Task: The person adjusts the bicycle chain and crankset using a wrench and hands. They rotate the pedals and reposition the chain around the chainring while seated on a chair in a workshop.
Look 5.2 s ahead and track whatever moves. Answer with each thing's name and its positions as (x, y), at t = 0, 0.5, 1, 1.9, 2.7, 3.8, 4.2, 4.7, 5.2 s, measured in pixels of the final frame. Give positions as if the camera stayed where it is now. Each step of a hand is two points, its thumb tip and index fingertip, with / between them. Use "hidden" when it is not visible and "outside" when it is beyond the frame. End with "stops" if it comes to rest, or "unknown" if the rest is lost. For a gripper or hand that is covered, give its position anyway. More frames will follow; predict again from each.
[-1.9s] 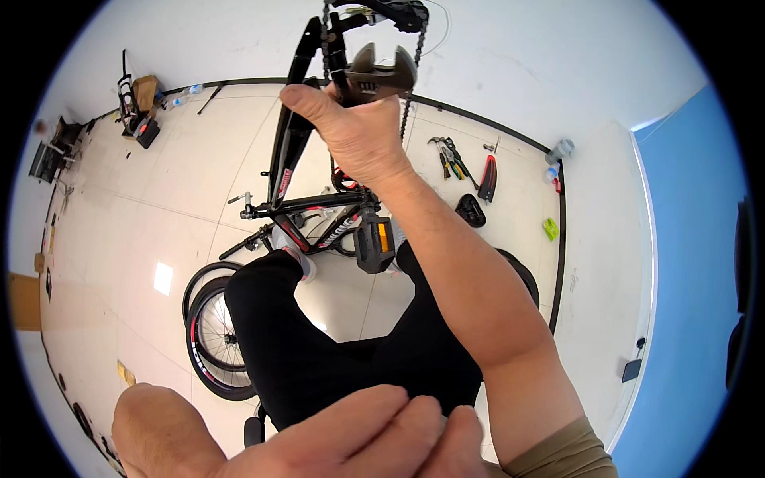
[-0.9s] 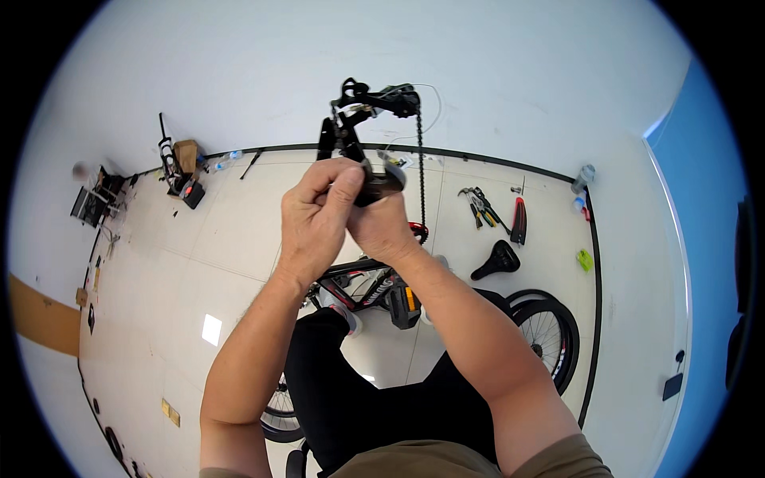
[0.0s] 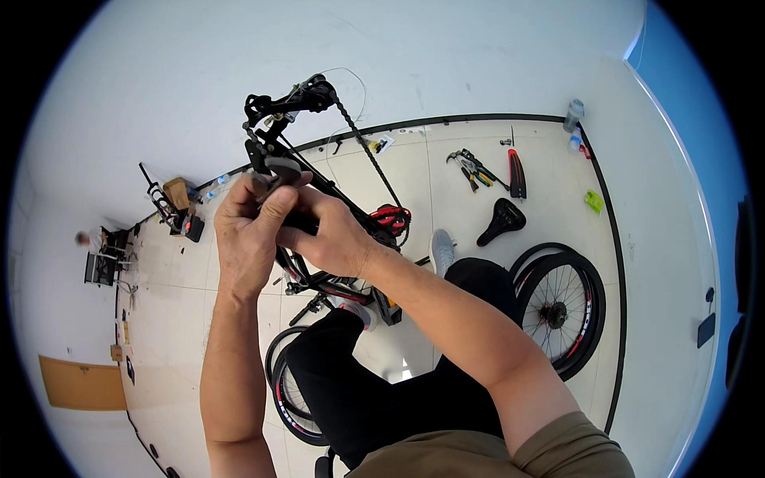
adjustable wrench: (282, 179) (270, 182) (294, 176) (253, 191) (253, 187) (250, 194) (245, 193) (247, 194) (241, 196)
black bicycle frame: (329, 277) (296, 275) (314, 281) (334, 269) (380, 217) (390, 215) (391, 218) (392, 220) (391, 225)
bicycle chain: (372, 158) (346, 156) (345, 166) (373, 156) (351, 164) (351, 179) stops
red crankset with pedals: (390, 220) (368, 224) (326, 257) (390, 219) (380, 231) (406, 192) (407, 196) stops
left hand: (292, 187)/(290, 183) (283, 189)/(287, 189) (315, 177)/(310, 180) (279, 192)/(289, 180) (256, 203)/(279, 180) (249, 210)/(269, 184) (243, 207)/(263, 182) (242, 209)/(266, 181) (235, 209)/(259, 181)
right hand: (279, 231)/(283, 216) (302, 234)/(302, 226) (326, 217)/(326, 223) (315, 253)/(310, 232) (407, 237)/(405, 228) (424, 220)/(418, 216) (422, 217)/(421, 215) (430, 206)/(427, 205) (421, 218)/(423, 215)

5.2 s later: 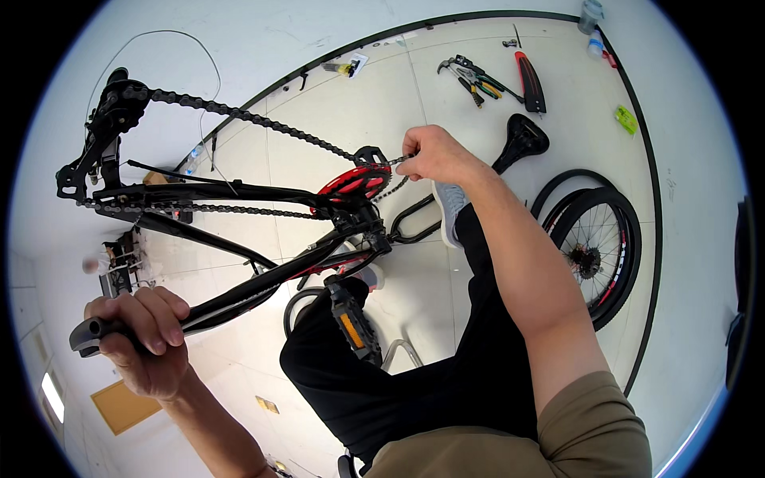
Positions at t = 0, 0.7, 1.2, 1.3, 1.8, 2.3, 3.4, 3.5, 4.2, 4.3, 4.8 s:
adjustable wrench: (100, 335) (101, 333) (99, 343) (100, 349) (100, 357) (105, 360) (98, 350) (95, 349) (100, 339) stops
black bicycle frame: (331, 239) (333, 241) (265, 251) (240, 254) (216, 254) (264, 254) (219, 279) (236, 269) (247, 267) (243, 267) (239, 271)
bicycle chain: (305, 137) (323, 112) (323, 99) (325, 97) (337, 94) (367, 79) (327, 91) (326, 98) (296, 125) (294, 126) (301, 125)
red crankset with pedals: (354, 188) (355, 188) (285, 192) (252, 200) (221, 210) (278, 205) (223, 230) (244, 217) (254, 221) (249, 225) (242, 232)
left hand: (104, 354)/(109, 292) (104, 351)/(108, 291) (114, 368)/(120, 304) (118, 378)/(123, 312) (125, 391)/(123, 317) (128, 391)/(126, 322) (114, 364)/(123, 293) (111, 371)/(117, 295) (118, 374)/(121, 293) stops
right hand: (406, 167)/(408, 161) (399, 138)/(402, 142) (403, 124)/(405, 128) (404, 123)/(405, 127) (411, 118)/(411, 120) (423, 102)/(419, 105) (463, 68)/(458, 77) (430, 76)/(418, 85) (343, 124)/(335, 130) (338, 125)/(330, 134) (328, 148)/(321, 148)

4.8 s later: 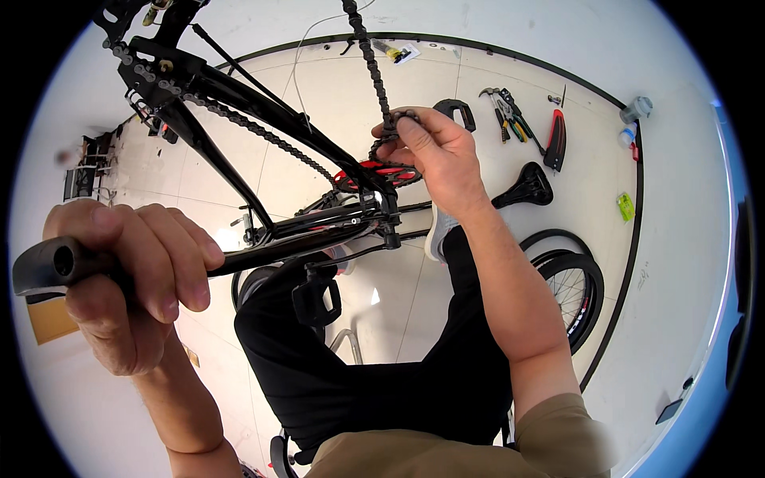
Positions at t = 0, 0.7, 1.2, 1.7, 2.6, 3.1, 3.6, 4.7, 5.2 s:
adjustable wrench: (62, 266) (140, 243) (87, 255) (61, 268) (60, 264) (60, 265) (62, 259) (59, 264) (59, 265)
black bicycle frame: (347, 223) (114, 147) (245, 242) (331, 233) (320, 225) (331, 223) (327, 227) (348, 224) (340, 225)
bicycle chain: (380, 90) (436, 53) (412, 66) (386, 80) (392, 78) (392, 87) (391, 85) (383, 84) (380, 87)
red crankset with pedals: (378, 177) (189, 252) (274, 190) (366, 180) (357, 170) (369, 170) (366, 174) (386, 174) (372, 174)
left hand: (85, 337)/(122, 195) (185, 303)/(165, 222) (137, 289)/(158, 200) (75, 330)/(123, 192) (74, 305)/(128, 187) (77, 308)/(130, 189) (75, 302)/(128, 189) (70, 308)/(126, 181) (69, 312)/(125, 180)
right hand: (399, 124)/(386, 120) (403, 157)/(392, 138) (415, 151)/(409, 138) (419, 132)/(409, 116) (405, 158)/(401, 139) (409, 163)/(406, 149) (417, 170)/(419, 160) (420, 160)/(418, 149) (403, 160)/(398, 150)

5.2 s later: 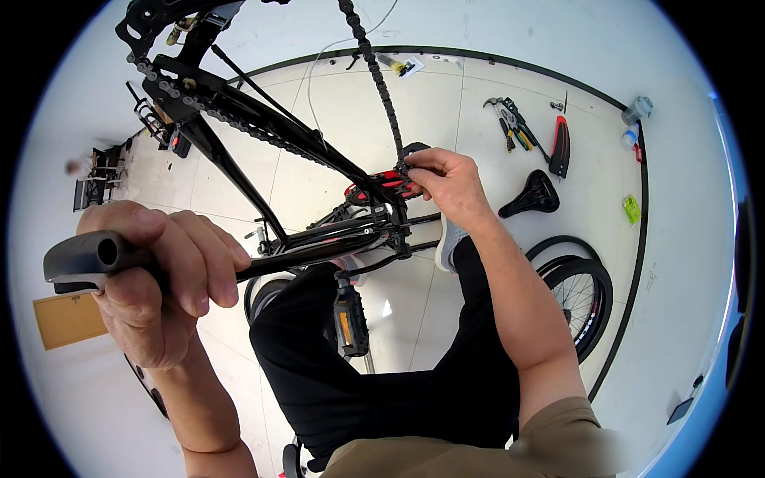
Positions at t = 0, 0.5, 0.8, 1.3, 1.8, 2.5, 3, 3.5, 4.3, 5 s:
adjustable wrench: (96, 261) (96, 260) (96, 260) (96, 262) (95, 265) (94, 267) (97, 266) (193, 209) (198, 190) (45, 317)
black bicycle frame: (356, 232) (357, 232) (357, 232) (359, 231) (356, 233) (348, 240) (301, 244) (143, 232) (145, 216) (367, 321)
bicycle chain: (387, 103) (386, 104) (388, 105) (389, 106) (387, 107) (386, 107) (410, 105) (472, 58) (470, 51) (414, 102)
red crankset with pedals: (384, 188) (383, 188) (382, 189) (382, 189) (379, 189) (367, 198) (334, 199) hidden hidden (419, 256)
right hand: (412, 173)/(407, 163) (406, 177)/(402, 167) (405, 178)/(400, 173) (406, 178)/(405, 169) (400, 179)/(398, 172) (404, 180)/(402, 171) (434, 180)/(436, 174) (448, 173)/(449, 164) (447, 173)/(449, 167) (435, 185)/(433, 169)

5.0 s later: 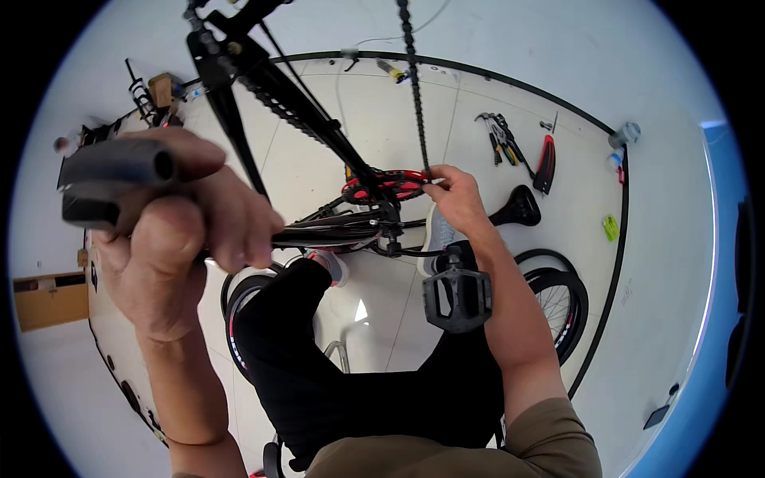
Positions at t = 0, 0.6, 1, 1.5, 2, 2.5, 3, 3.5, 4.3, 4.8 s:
adjustable wrench: (119, 179) (153, 164) (158, 159) (160, 162) (161, 166) (156, 165) (158, 164) (156, 163) (156, 162) (166, 150)
black bicycle frame: (349, 225) (332, 196) (341, 190) (345, 191) (346, 195) (344, 195) (351, 196) (345, 192) (345, 189) (301, 217)
bicycle chain: (418, 110) (410, 114) (413, 114) (415, 116) (393, 121) (399, 120) (401, 120) (394, 115) (393, 114) (361, 112)
red crankset with pedals: (386, 186) (359, 170) (368, 166) (373, 167) (373, 170) (370, 171) (376, 170) (369, 168) (368, 165) (332, 186)
left hand: (159, 206)/(229, 126) (161, 194)/(218, 129) (164, 194)/(219, 129) (163, 202)/(216, 132) (161, 204)/(216, 135) (159, 200)/(216, 133) (160, 200)/(216, 134) (158, 198)/(217, 133) (158, 195)/(217, 133) (196, 164)/(236, 129)
right hand: (428, 187)/(428, 173) (431, 173)/(433, 168) (429, 169)/(430, 164) (439, 163)/(435, 158) (422, 175)/(417, 170) (427, 179)/(417, 172) (420, 176)/(412, 172) (411, 178)/(404, 170) (418, 178)/(401, 172) (441, 185)/(435, 175)

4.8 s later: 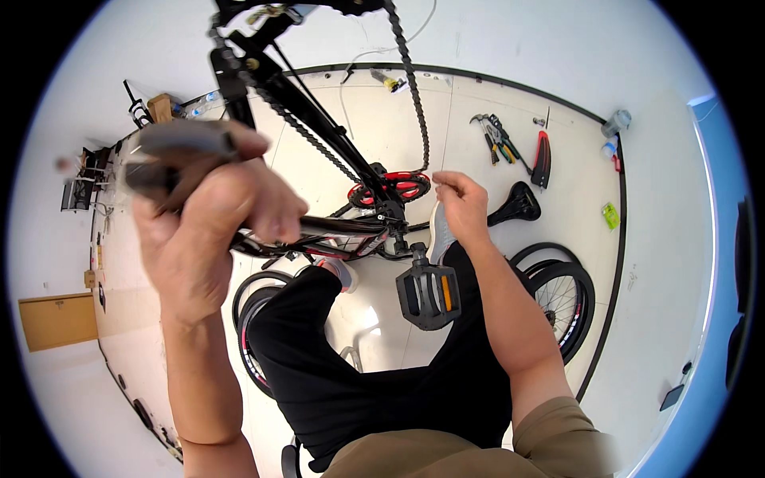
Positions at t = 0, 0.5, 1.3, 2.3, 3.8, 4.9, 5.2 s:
adjustable wrench: (179, 155) (259, 133) (238, 144) (166, 176) stops
black bicycle frame: (356, 227) (293, 299) (320, 291) (402, 237) (395, 239) stops
bicycle chain: (418, 110) (368, 130) (409, 123) (382, 106) (373, 102) (373, 102) (385, 105)
red crankset with pedals: (390, 190) (329, 262) (380, 252) (451, 199) (436, 203) stops
left hand: (225, 169)/(264, 131) (301, 139)/(303, 136) (281, 155)/(283, 151) (203, 187)/(233, 147) (212, 192)/(246, 148) stops
right hand: (443, 187)/(435, 178) (445, 252)/(441, 249) (445, 194)/(443, 186) (416, 174)/(418, 166) (417, 189)/(401, 179) (414, 195)/(399, 179) (424, 186)/(411, 170)

